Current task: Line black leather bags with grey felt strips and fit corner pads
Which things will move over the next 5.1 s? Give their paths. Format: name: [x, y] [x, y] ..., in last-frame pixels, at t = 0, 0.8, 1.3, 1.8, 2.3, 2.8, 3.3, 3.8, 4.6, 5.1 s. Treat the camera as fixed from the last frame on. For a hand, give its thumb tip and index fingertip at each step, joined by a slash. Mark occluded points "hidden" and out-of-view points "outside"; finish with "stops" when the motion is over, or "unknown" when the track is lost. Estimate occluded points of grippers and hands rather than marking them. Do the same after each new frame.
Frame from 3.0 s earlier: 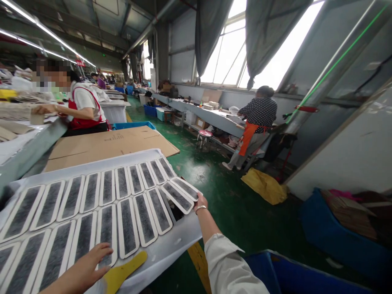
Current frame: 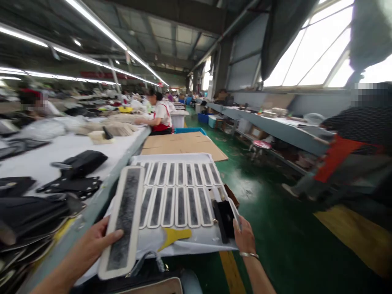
grey felt panel with cream border and black pocket: [124, 219] [113, 238] [109, 280] [105, 293] [115, 288] outside outside outside outside outside
black leather bag with handle: [146, 283] [146, 283] [149, 293] outside outside outside outside outside outside outside
left hand: [122, 230]/[126, 220] outside/[134, 266] outside outside/[58, 285] outside outside outside outside outside outside
right hand: [232, 219]/[234, 214] [103, 268]/[122, 235] outside/[126, 249] outside/[123, 257] outside/[128, 255] outside/[106, 282] outside/[113, 289] outside outside outside/[106, 293]

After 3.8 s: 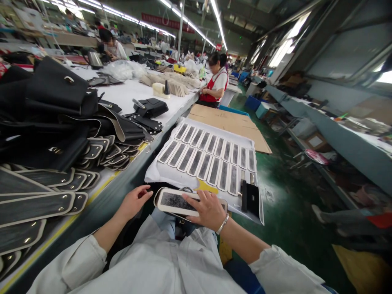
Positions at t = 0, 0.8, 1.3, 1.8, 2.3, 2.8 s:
grey felt panel with cream border and black pocket: [179, 202] [180, 198] [181, 196] [182, 200] [180, 201] [189, 205]
left hand: [152, 191]/[150, 187] [157, 198]/[159, 187] [159, 195]/[160, 185] [163, 193]/[170, 188] [170, 226]/[179, 206] [176, 224]/[191, 206]
right hand: [188, 220]/[183, 195] [186, 215]/[183, 193] [187, 211]/[183, 190] [184, 216]/[180, 193] [184, 218]/[181, 194] [221, 199]/[217, 191]

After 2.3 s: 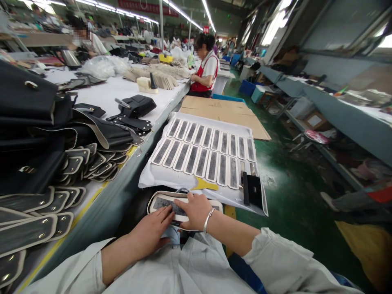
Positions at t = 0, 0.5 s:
grey felt panel with cream border and black pocket: [175, 208] [186, 211]
left hand: [166, 239]/[174, 214] [173, 235]/[188, 212]
right hand: [180, 228]/[176, 200] [219, 201]/[216, 191]

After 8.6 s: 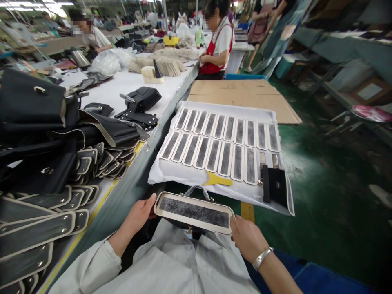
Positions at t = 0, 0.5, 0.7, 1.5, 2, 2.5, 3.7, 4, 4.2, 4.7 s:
grey felt panel with cream border and black pocket: [194, 212] [195, 212] [195, 212] [195, 213] [192, 213] [188, 213] stops
black leather bag with handle: [192, 228] [193, 228] [193, 229] [192, 229] [191, 229] [187, 227] [183, 226] stops
left hand: [156, 196]/[159, 209] [160, 202]/[155, 214] [160, 203]/[156, 214] [162, 200]/[157, 203] [164, 202]/[164, 195] [208, 229]/[219, 221] [206, 229]/[214, 224] [206, 227]/[219, 221] stops

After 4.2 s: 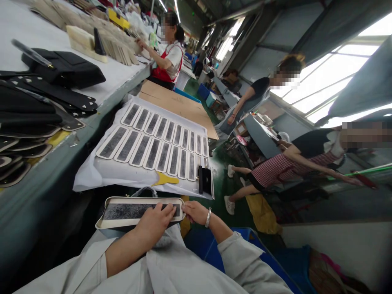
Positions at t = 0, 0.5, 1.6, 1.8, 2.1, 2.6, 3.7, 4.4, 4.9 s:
grey felt panel with cream border and black pocket: [141, 212] [141, 212] [141, 212] [140, 212] [142, 213] [141, 212] [148, 210] [157, 214] [158, 214]
black leather bag with handle: [138, 227] [139, 227] [140, 227] [138, 227] [139, 228] [140, 226] [148, 226] [156, 230] [157, 231]
left hand: [165, 219]/[178, 207] [165, 220]/[175, 209] [164, 218]/[175, 209] [164, 218]/[176, 209] [163, 220]/[176, 209] [163, 221]/[176, 208] [114, 207]/[101, 210] [171, 204]/[173, 207] [175, 199]/[166, 209]
right hand: [182, 206]/[186, 214] [181, 204]/[184, 213] [183, 206]/[182, 213] [182, 204]/[181, 213] [187, 206]/[184, 214] [178, 206]/[183, 213] [179, 207]/[187, 210] [182, 201]/[178, 203] [183, 205]/[178, 206]

